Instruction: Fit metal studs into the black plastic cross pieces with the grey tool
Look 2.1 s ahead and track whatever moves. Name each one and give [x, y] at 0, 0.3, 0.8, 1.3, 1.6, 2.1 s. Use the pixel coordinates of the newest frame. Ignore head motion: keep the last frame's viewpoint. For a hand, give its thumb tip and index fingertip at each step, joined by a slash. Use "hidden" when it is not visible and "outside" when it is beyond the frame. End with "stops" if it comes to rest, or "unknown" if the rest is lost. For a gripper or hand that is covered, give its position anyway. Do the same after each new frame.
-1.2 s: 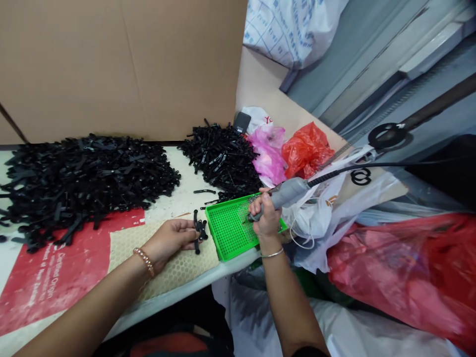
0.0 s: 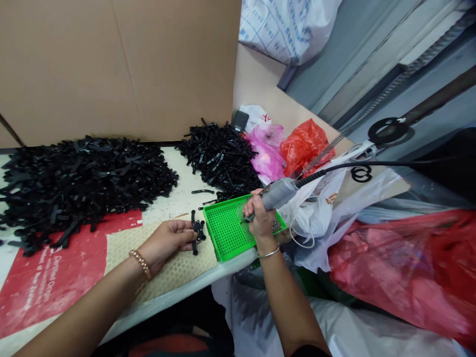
grey electric screwdriver: [273, 196] [275, 196] [249, 189] [247, 191] stops
right hand: [254, 195]/[254, 196] [260, 194]/[259, 189] [222, 191]/[219, 188] [221, 193]/[218, 190] [221, 194]/[218, 192] [217, 196]/[215, 193]

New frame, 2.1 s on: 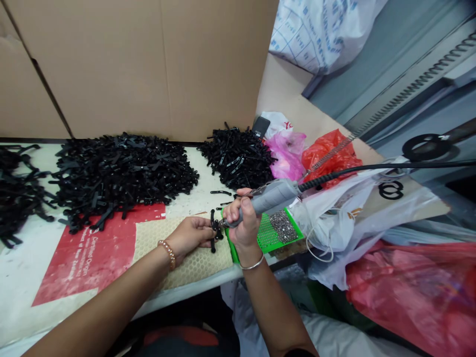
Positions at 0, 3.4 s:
grey electric screwdriver: [266, 199] [258, 157]
right hand: [243, 198]/[240, 195] [215, 187]/[212, 198]

